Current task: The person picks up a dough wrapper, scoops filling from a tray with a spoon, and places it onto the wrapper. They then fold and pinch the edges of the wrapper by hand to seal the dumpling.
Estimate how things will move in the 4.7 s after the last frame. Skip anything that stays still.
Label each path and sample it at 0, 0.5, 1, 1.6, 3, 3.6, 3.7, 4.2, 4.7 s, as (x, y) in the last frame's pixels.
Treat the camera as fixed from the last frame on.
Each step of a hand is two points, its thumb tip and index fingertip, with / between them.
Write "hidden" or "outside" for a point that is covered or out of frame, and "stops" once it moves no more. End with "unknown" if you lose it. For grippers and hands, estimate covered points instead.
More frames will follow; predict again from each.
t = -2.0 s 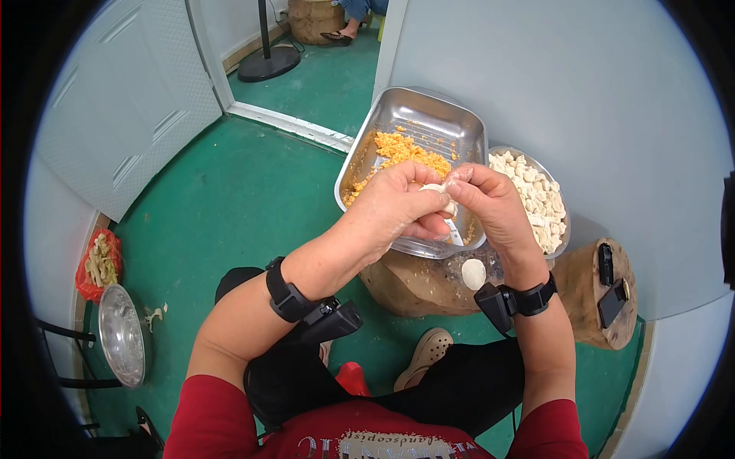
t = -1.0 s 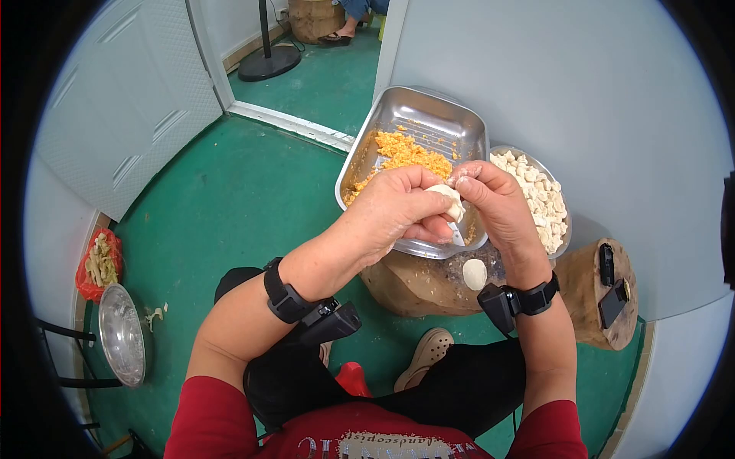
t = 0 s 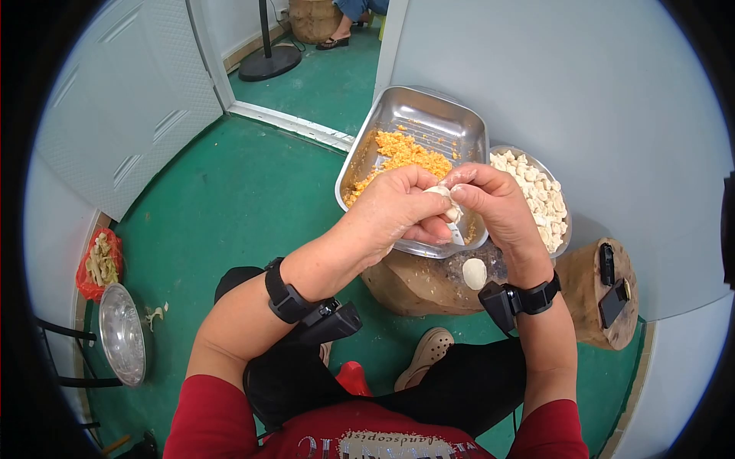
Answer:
white dumpling: (447, 201) (445, 204) (447, 202) (451, 206) (451, 210) (454, 208) (454, 207) (452, 212) (449, 217)
left hand: (449, 199)/(446, 196) (447, 203)/(440, 197) (449, 198)/(446, 195) (453, 197)/(454, 201) (452, 208)/(449, 193) (452, 199)/(451, 201) (451, 199)/(452, 201) (450, 204)/(449, 205) (450, 213)/(445, 211)
right hand: (455, 189)/(449, 182) (452, 194)/(450, 190) (456, 187)/(453, 188) (464, 180)/(456, 182) (453, 192)/(453, 200) (465, 180)/(455, 184) (465, 181)/(455, 184) (461, 190)/(458, 188) (452, 201)/(452, 197)

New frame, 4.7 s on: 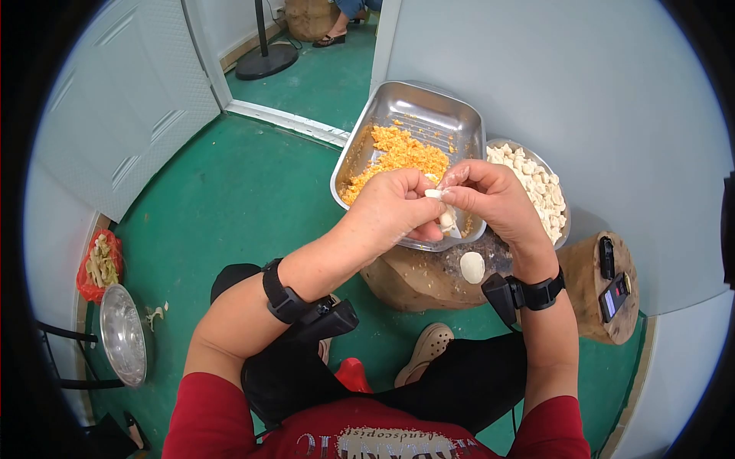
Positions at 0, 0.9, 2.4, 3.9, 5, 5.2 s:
white dumpling: (443, 209) (449, 207) (447, 223) (449, 222) (447, 236) (449, 235)
right hand: (446, 192)/(446, 189) (456, 178)/(452, 180) (447, 203)/(446, 198) (451, 195)/(449, 190) (443, 212)/(447, 214) (443, 217)/(448, 217)

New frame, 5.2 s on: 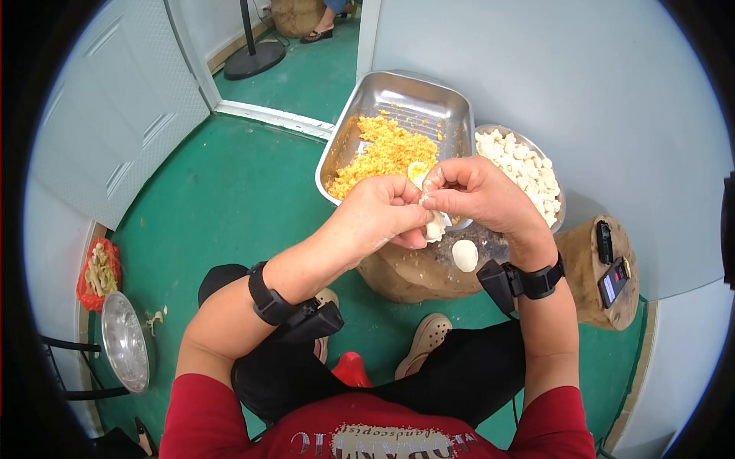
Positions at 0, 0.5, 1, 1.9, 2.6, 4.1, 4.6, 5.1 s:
white dumpling: (434, 221) (434, 209) (433, 217) (434, 215) (407, 196) (417, 140) (416, 147) (415, 151)
left hand: (430, 213)/(426, 210) (429, 196)/(426, 200) (427, 203)/(424, 206) (426, 201)/(426, 207) (394, 173)/(418, 179) (400, 133)/(407, 136) (414, 144)/(415, 140) (410, 147)/(413, 145)
right hand: (428, 203)/(433, 204) (438, 172)/(432, 175) (430, 188)/(423, 187) (430, 182)/(431, 193) (455, 164)/(435, 164) (418, 157)/(422, 143) (426, 156)/(424, 149) (425, 160)/(425, 150)

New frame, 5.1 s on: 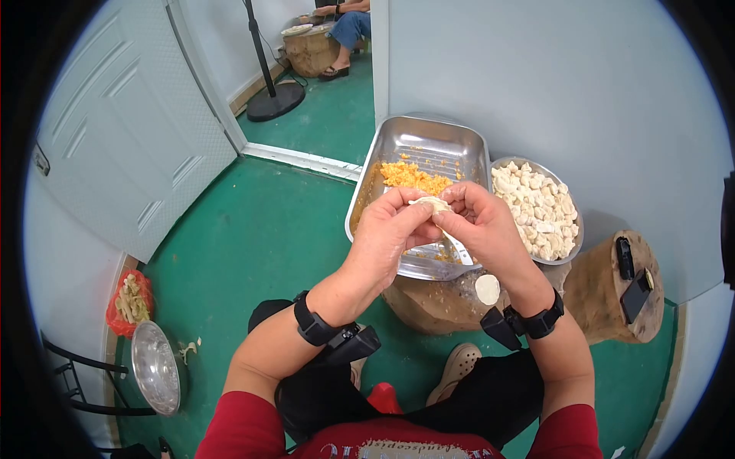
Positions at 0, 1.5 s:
left hand: (426, 203)/(429, 200) (414, 184)/(424, 184)

